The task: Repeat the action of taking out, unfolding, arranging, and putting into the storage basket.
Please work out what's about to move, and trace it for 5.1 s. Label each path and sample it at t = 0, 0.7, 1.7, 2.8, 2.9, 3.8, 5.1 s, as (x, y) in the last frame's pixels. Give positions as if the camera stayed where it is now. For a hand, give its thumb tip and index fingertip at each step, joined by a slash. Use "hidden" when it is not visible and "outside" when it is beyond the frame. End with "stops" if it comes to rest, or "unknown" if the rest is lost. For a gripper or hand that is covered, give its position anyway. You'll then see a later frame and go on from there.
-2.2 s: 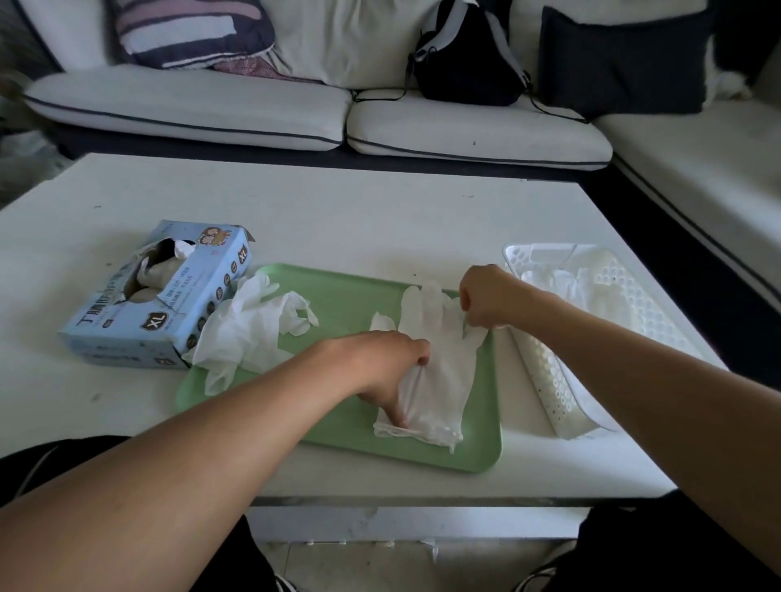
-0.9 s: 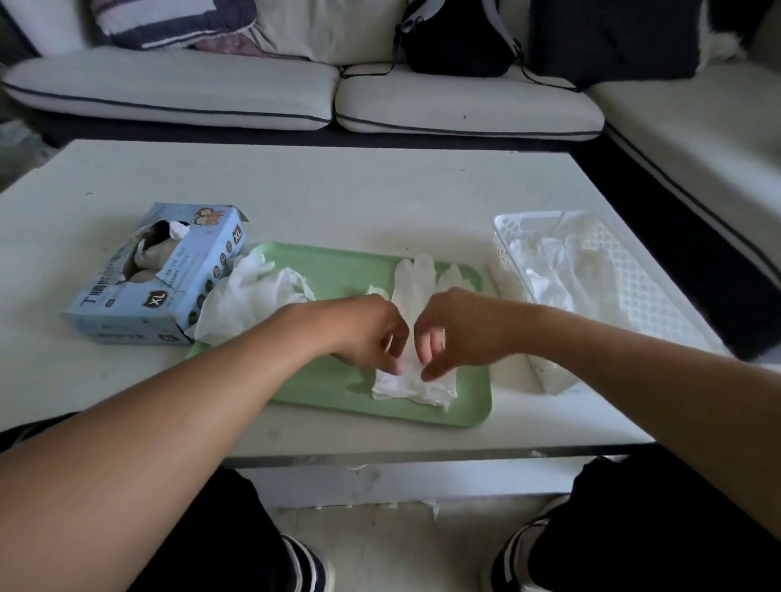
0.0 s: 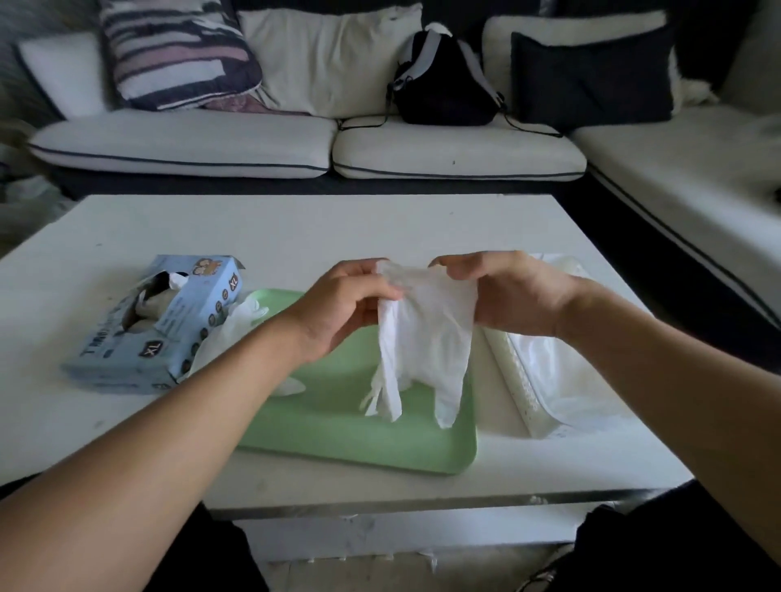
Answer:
white disposable glove: (423, 336) (594, 269) (589, 343) (556, 314) (556, 314) hidden hidden
white disposable glove: (232, 338) (232, 338) (232, 338) (232, 338) (232, 338) (274, 368) (351, 277)
left hand: (402, 302)/(407, 303) (554, 214)/(558, 211) (567, 357)/(559, 359) (322, 322)/(343, 296) (249, 328)/(281, 298) (273, 403)/(283, 348) (359, 237)/(386, 259)
right hand: (447, 283)/(426, 299) (599, 197)/(575, 197) (619, 367)/(613, 351) (401, 345)/(390, 310) (354, 379)/(332, 325) (311, 373)/(303, 366) (401, 228)/(355, 218)

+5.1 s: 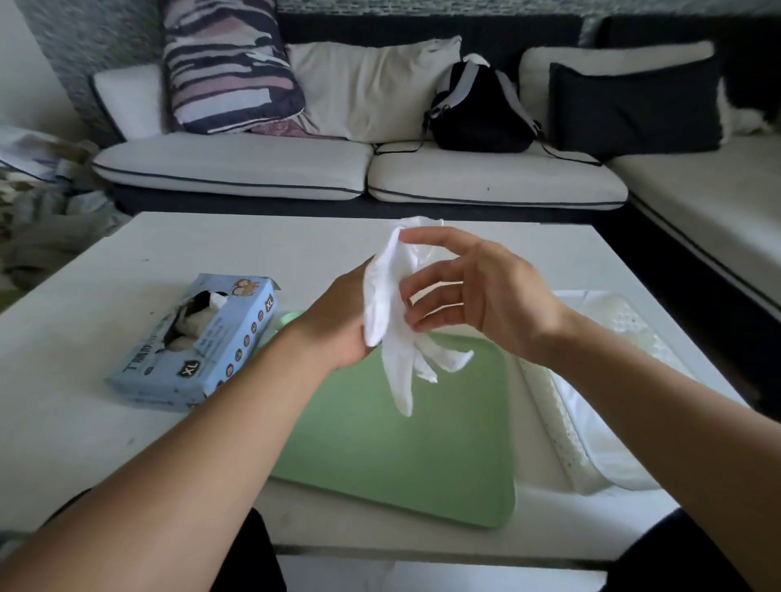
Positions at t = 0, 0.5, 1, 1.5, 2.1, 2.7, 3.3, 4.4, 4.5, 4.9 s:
white disposable glove: (398, 317) (417, 360) (432, 390) (434, 284) (422, 392) (422, 428) stops
left hand: (401, 270)/(429, 294) (415, 307)/(430, 325) (418, 350)/(425, 331) (410, 272)/(407, 269) (391, 462)/(397, 450) (407, 446)/(397, 391) (395, 481)/(393, 400) (398, 475)/(424, 370) (397, 477)/(421, 371) (397, 478)/(418, 374)
right hand: (447, 265)/(401, 253) (423, 294)/(435, 298) (434, 349)/(416, 327) (457, 272)/(454, 268) (422, 476)/(424, 471) (434, 378)/(452, 374) (442, 362)/(450, 363) (434, 361)/(441, 358) (438, 361)/(444, 358) (435, 368)/(439, 364)

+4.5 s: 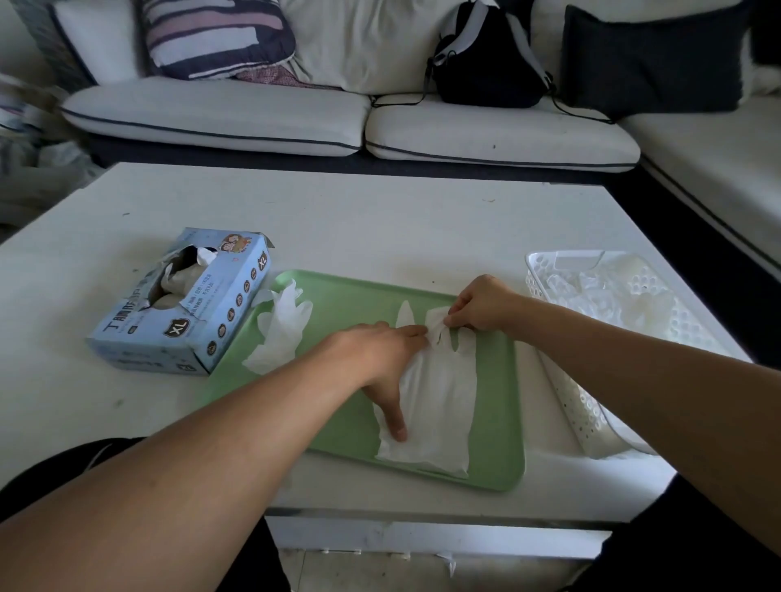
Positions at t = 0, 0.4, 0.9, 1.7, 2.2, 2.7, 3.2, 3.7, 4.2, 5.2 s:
white disposable glove: (279, 327) (279, 327) (279, 327) (279, 327) (279, 327) (279, 327) (279, 327) (279, 327) (279, 327) (373, 285)
left hand: (402, 440)/(426, 334) (402, 442)/(422, 337) (403, 440)/(431, 337) (403, 444)/(430, 333) (400, 441)/(430, 328) (396, 449)/(436, 341) (398, 447)/(440, 340) (398, 448)/(443, 343) (360, 355)/(349, 286) (382, 233)/(381, 230)
right hand: (443, 324)/(449, 320) (440, 330)/(444, 326) (428, 352)/(454, 339) (434, 337)/(452, 335) (466, 315)/(477, 321) (481, 332)/(487, 329) (451, 320)/(467, 321) (459, 316)/(463, 310) (442, 284)/(439, 285) (408, 242)/(396, 247)

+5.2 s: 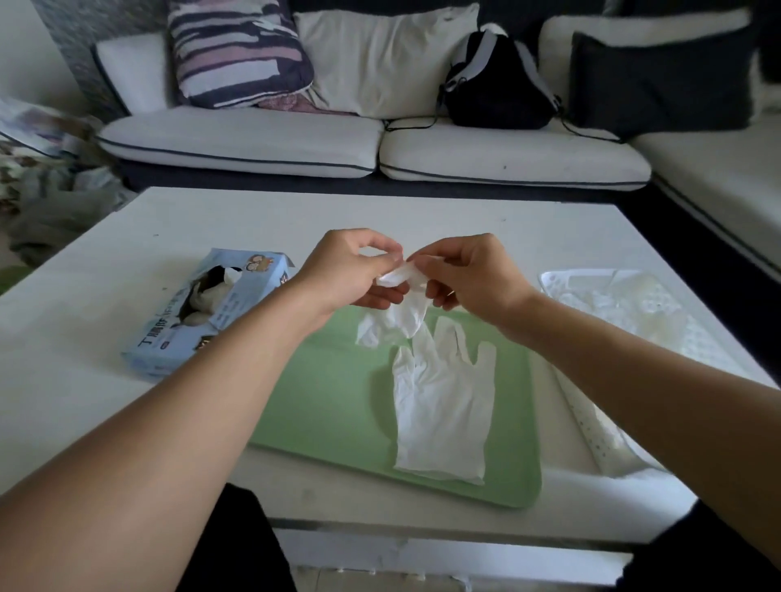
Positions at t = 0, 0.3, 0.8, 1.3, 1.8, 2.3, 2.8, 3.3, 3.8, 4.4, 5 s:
white disposable glove: (397, 305) (455, 305) (468, 297) (460, 319) (470, 313) (446, 342) (469, 260) (456, 352) (445, 378) (444, 386) (444, 387)
left hand: (401, 255)/(400, 251) (453, 241)/(437, 265) (449, 239)/(451, 244) (448, 223)/(483, 257) (456, 275)/(468, 231) (442, 294)/(440, 288) (444, 259)/(444, 249) (423, 396)/(430, 401) (402, 441)/(415, 450) (409, 467)/(413, 463) (433, 488)/(412, 466)
right hand: (426, 263)/(414, 268) (472, 230)/(462, 242) (495, 246)/(486, 218) (467, 270)/(459, 225) (478, 280)/(463, 279) (461, 285)/(438, 293) (475, 272)/(475, 265) (467, 408)/(453, 401) (466, 444)/(443, 433) (472, 492)/(456, 462) (467, 484)/(465, 475)

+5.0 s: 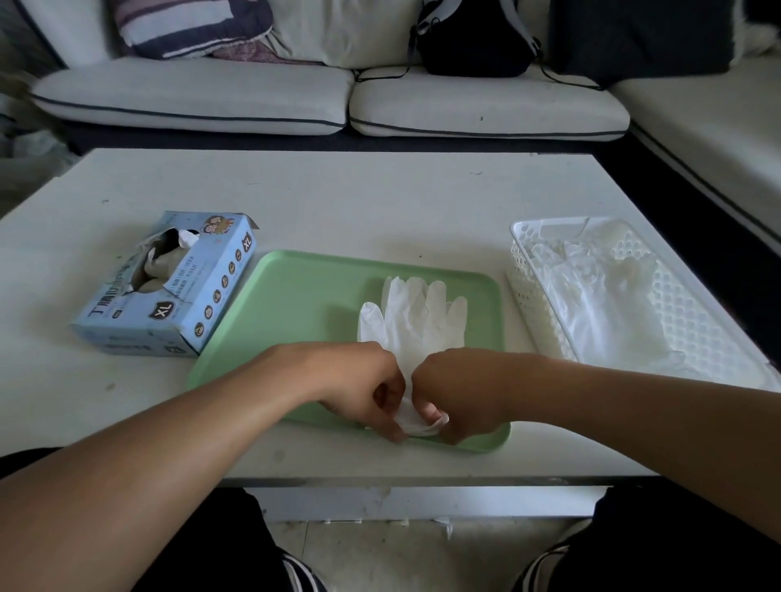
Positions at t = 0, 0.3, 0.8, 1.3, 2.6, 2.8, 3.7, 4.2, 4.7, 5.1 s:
white disposable glove: hidden hidden (426, 290) (529, 219) (648, 273) (654, 297) hidden hidden hidden hidden
white disposable glove: (412, 342) (411, 334) (421, 286) (506, 222) (625, 270) (632, 295) (606, 312) (623, 323) hidden hidden
blue glove box: (167, 282) (167, 282) (167, 282) (167, 282) (167, 282) (167, 282) (167, 282) (167, 282) (167, 282) (131, 285)
bunch of white gloves: hidden hidden hidden hidden hidden hidden hidden hidden (127, 264) (165, 254)
left hand: (404, 439)/(383, 421) (404, 419)/(406, 394) (419, 239)/(422, 244) (472, 165)/(480, 159) (584, 331)/(608, 327) (597, 349)/(614, 351) (648, 373)/(582, 332) (516, 280)/(501, 236) (122, 292)/(89, 314) (164, 294)/(133, 294)
right hand: (438, 434)/(435, 425) (440, 396)/(439, 394) (486, 235)/(445, 262) (529, 169)/(502, 170) (662, 326)/(660, 311) (671, 353)/(658, 339) (626, 380)/(573, 265) (585, 295)/(569, 224) (168, 270)/(159, 258) (188, 292)/(203, 266)

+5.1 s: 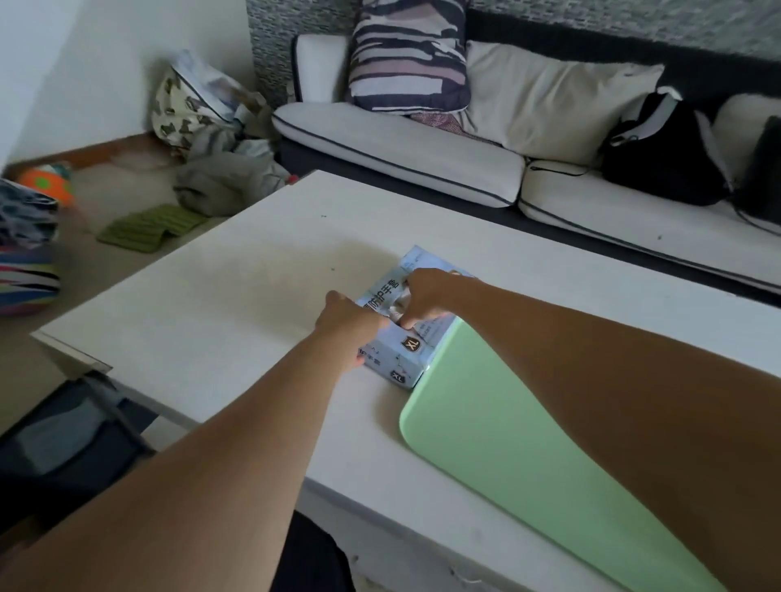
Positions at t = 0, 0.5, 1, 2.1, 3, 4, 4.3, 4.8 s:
blue glove box: (405, 317) (424, 301) (425, 302) (370, 305) stops
green plastic tray: (549, 458) (549, 458) (549, 458) (590, 452) (587, 441) stops
bunch of white gloves: (415, 293) (428, 290) (511, 243) (489, 359) (506, 380) (497, 391) (629, 436) (629, 436)
white disposable glove: hidden hidden hidden hidden hidden (696, 401) (681, 402) (768, 371)
left hand: (390, 323)/(357, 312) (385, 266)/(367, 261) (388, 265)/(389, 286) (446, 408)/(444, 386) (489, 365)/(474, 349) (501, 397)/(514, 350) (747, 364)/(714, 365) (502, 318)/(492, 300)
right hand: (402, 327)/(412, 305) (420, 307)/(432, 279) (488, 253)/(496, 253) (481, 377)/(492, 345) (487, 445)/(483, 392) (748, 354)/(730, 357) (702, 356)/(678, 354) outside

